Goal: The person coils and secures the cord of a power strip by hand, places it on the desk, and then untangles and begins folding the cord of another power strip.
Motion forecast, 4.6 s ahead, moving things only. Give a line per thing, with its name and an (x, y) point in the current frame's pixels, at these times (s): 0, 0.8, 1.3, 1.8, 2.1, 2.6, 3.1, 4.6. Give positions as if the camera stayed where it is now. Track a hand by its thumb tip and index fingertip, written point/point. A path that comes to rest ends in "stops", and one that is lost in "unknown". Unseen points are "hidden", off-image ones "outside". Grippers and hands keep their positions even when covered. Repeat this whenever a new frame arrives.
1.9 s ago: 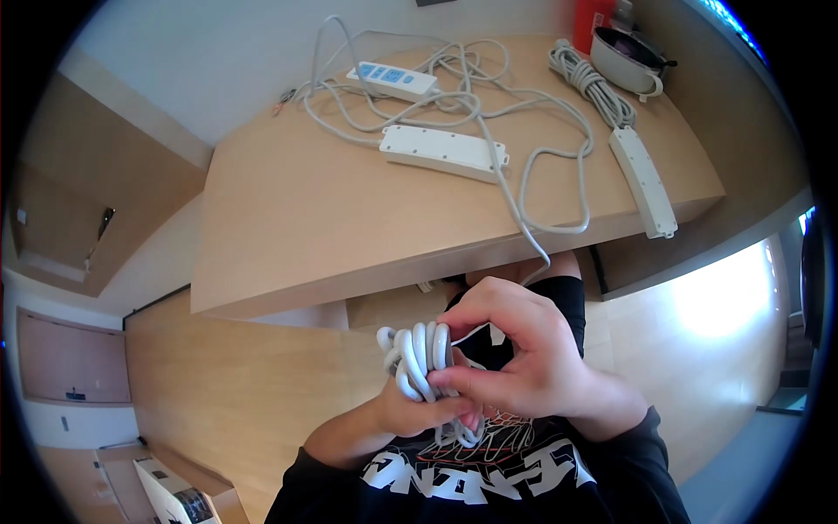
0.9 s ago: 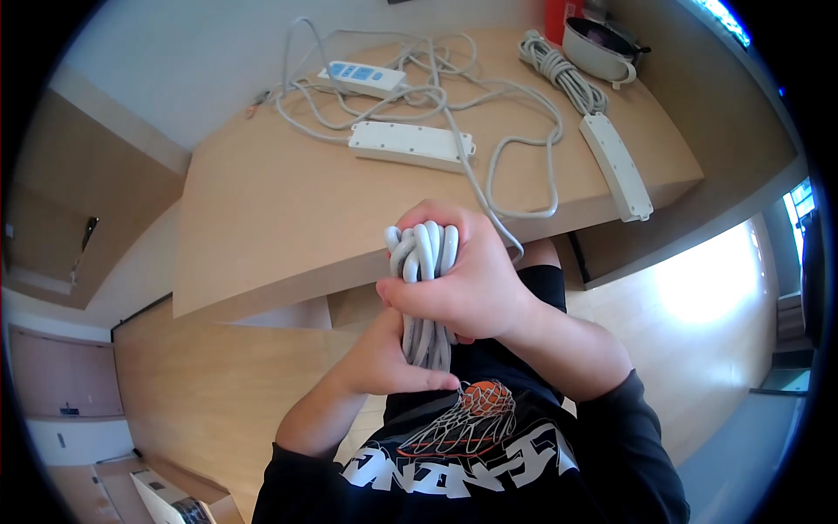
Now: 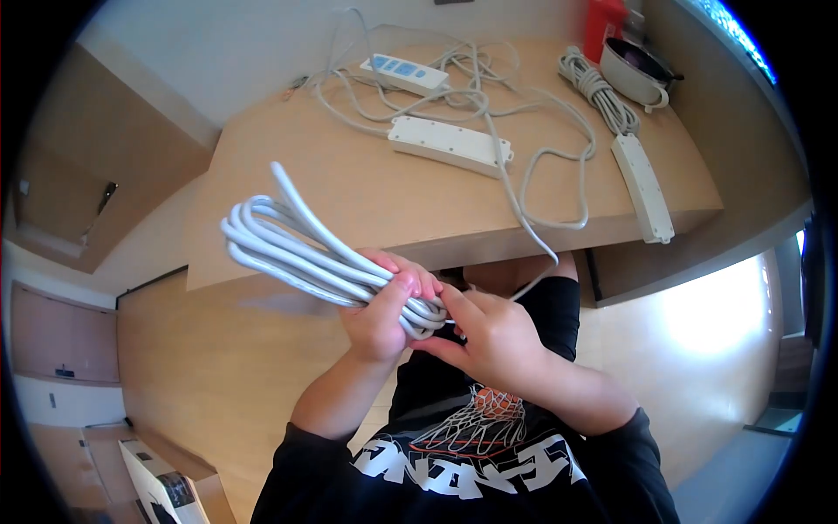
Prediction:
coiled grey power strip cord: (334, 269) (452, 253) (454, 241) (465, 231) (461, 220) (298, 240) (209, 284) (436, 326)
left hand: (405, 277)/(395, 262) (503, 331)/(486, 280) (489, 331)/(476, 291) (490, 334)/(484, 279) (485, 314)/(478, 274) (391, 328)/(372, 278) (272, 340)/(261, 299) (446, 409)/(474, 371)
right hand: (422, 347)/(443, 291) (401, 251)/(426, 204) (405, 194)/(434, 157) (425, 160)/(447, 146) (414, 160)/(437, 139) (449, 326)/(456, 359) (469, 428)/(479, 427) (407, 292)/(479, 205)

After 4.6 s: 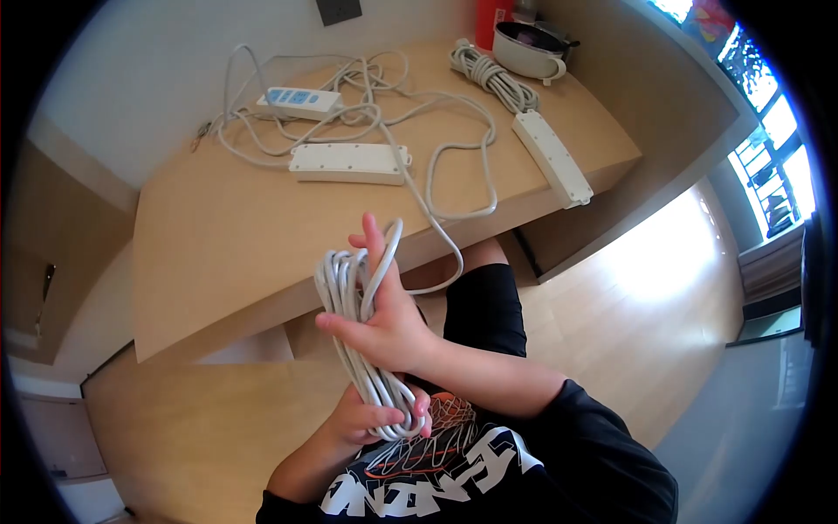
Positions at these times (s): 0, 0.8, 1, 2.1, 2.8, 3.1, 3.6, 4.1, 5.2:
white power strip with blue sockets: (300, 101) (300, 101) (300, 101) (484, 24) (427, 96) stops
coiled grey power strip cord: (365, 343) (351, 343) (333, 350) (140, 397) (276, 343) (294, 332) (379, 317) (358, 323) (255, 335)
left hand: (400, 420)/(418, 378) (395, 429)/(404, 404) (385, 435)/(380, 414) (264, 459)/(254, 440) (317, 440)/(307, 420) (358, 422)/(350, 402) (443, 413)/(440, 363) (391, 340)/(386, 293) (286, 329)/(261, 287)
right hand: (332, 317)/(378, 215) (298, 309)/(310, 259) (321, 273)/(356, 249) unknown

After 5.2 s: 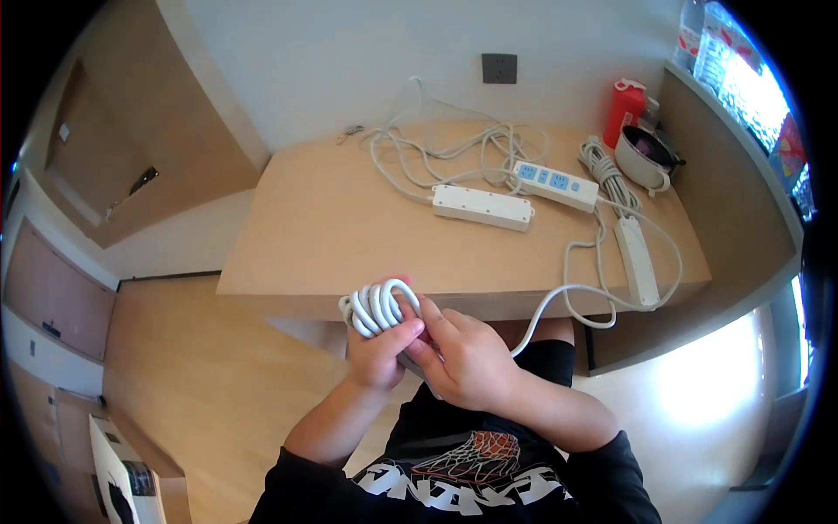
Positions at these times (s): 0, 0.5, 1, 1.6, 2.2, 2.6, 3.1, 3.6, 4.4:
coiled grey power strip cord: (386, 317) (385, 334) (396, 334) (417, 310) (401, 288) (456, 321) (475, 336) (476, 338) (478, 332)
left hand: (414, 322)/(404, 285) (400, 341)/(383, 297) (434, 333)/(412, 314) (458, 313)/(436, 279) (413, 279)/(411, 266) (470, 318)/(478, 308) (490, 339)/(494, 330) (495, 341)/(497, 332) (508, 338)/(509, 331)
right hand: (412, 349)/(421, 297) (409, 381)/(408, 298) (428, 366)/(434, 339) (430, 351)/(448, 325) (484, 382)/(515, 336) (506, 340)/(496, 321) (497, 384)/(497, 326) (491, 415)/(471, 367) (484, 413)/(499, 360)

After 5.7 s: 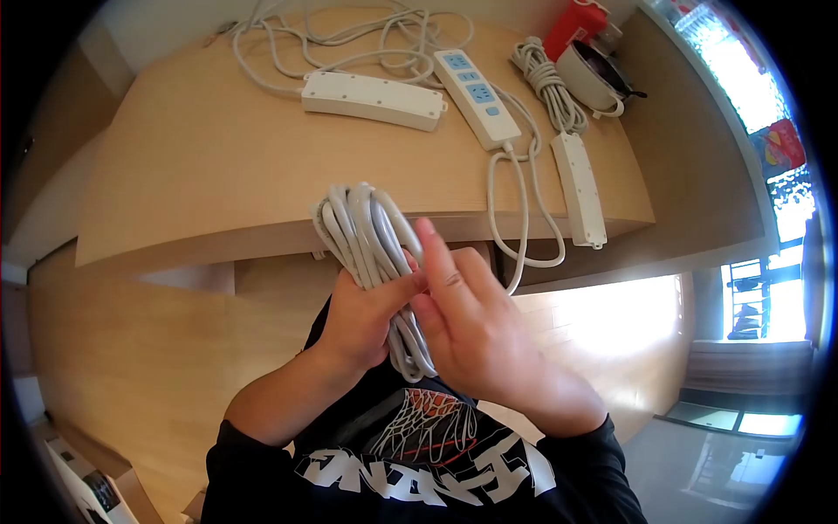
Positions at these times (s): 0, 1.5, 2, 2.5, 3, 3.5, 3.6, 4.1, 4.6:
white power strip with blue sockets: (477, 98) (436, 124) (433, 145) (436, 155) (443, 166) (439, 177) (463, 178) (470, 183) (377, 181)
coiled grey power strip cord: (380, 275) (382, 287) (411, 290) (424, 284) (429, 289) (448, 309) (444, 310) (433, 325) (369, 322)
left hand: (421, 278)/(421, 257) (392, 271)/(408, 264) (428, 287)/(439, 276) (456, 301)/(455, 280) (460, 318)/(466, 278) (472, 325)/(474, 292) (466, 328)/(472, 307) (467, 325)/(469, 320) (399, 357)/(397, 324)
right hand: (418, 303)/(429, 223) (437, 312)/(418, 263) (471, 337)/(449, 296) (416, 372)/(443, 301) (434, 373)/(442, 348) (422, 328)/(426, 280) (417, 305)/(431, 280) (408, 301)/(445, 294) (420, 410)/(432, 346)

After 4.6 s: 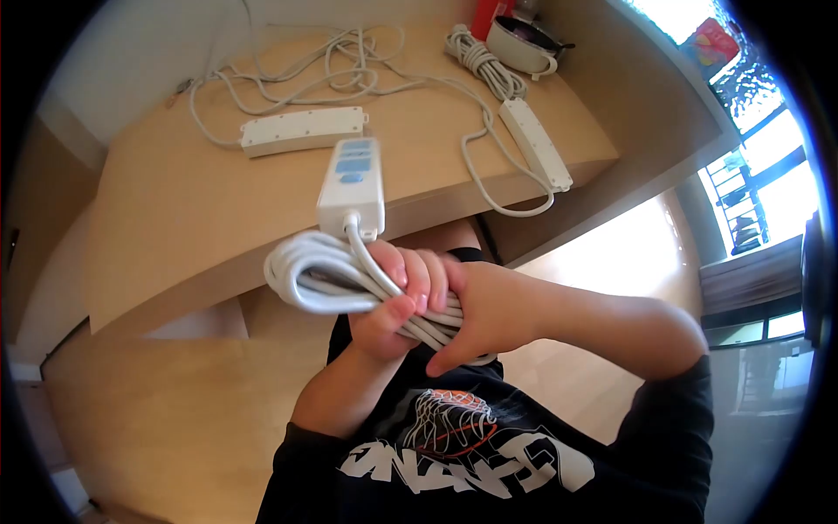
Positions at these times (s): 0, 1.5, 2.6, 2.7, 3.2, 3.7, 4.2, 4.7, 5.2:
white power strip with blue sockets: (352, 183) (575, 260) (479, 433) (489, 418) (316, 467) (263, 446) (291, 434) (323, 487) (329, 432)
coiled grey power strip cord: (373, 291) (632, 3) (397, 138) (346, 160) (166, 246) (169, 246) (214, 237) (342, 291) (313, 235)
left hand: (404, 303)/(395, 278) (590, 143)/(580, 78) (475, 207)/(453, 139) (444, 247)/(432, 139) (256, 330)/(235, 256) (190, 295)/(180, 237) (247, 291)/(240, 243) (376, 398)/(380, 347) (342, 292)/(338, 260)
right hand: (440, 365)/(437, 309) (629, 140)/(617, 87) unknown

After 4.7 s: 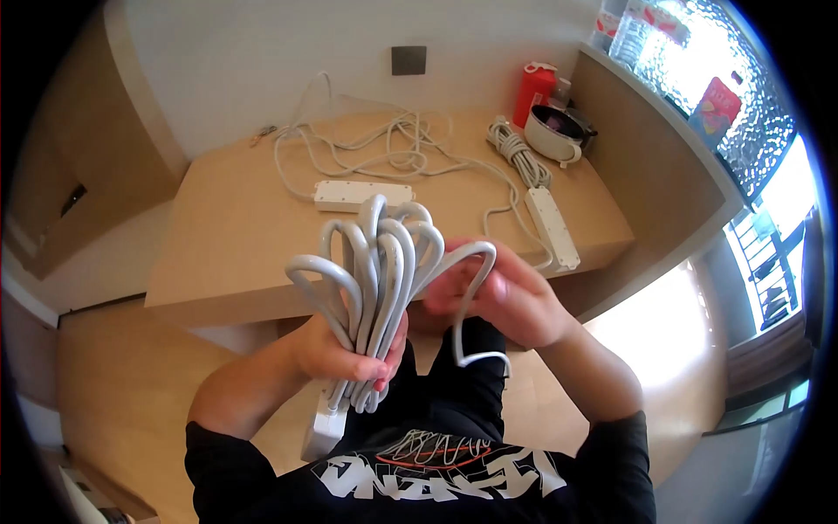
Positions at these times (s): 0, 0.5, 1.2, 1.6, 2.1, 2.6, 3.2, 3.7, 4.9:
white power strip with blue sockets: (325, 427) (339, 411) (428, 397) (412, 351) (423, 340) (405, 368) (412, 398) (369, 382) hidden
coiled grey power strip cord: (373, 301) (361, 273) (439, 267) (440, 243) (451, 226) (437, 233) (404, 235) (351, 217) (460, 340)
left hand: (378, 372)/(389, 343) (373, 314)/(375, 294) (454, 329)/(437, 258) (458, 282)/(409, 231) (422, 316)/(409, 221) (389, 356)/(440, 279) (418, 329)/(430, 302) (354, 297)/(357, 292) (374, 381)/(376, 344)
right hand: (493, 276)/(448, 254) (475, 398)/(493, 391) (395, 292)/(423, 219) (401, 287)/(415, 258) (416, 252)/(421, 218) (396, 268)/(394, 246) (372, 263)/(378, 236) (432, 290)/(421, 273) (389, 320)/(421, 325)

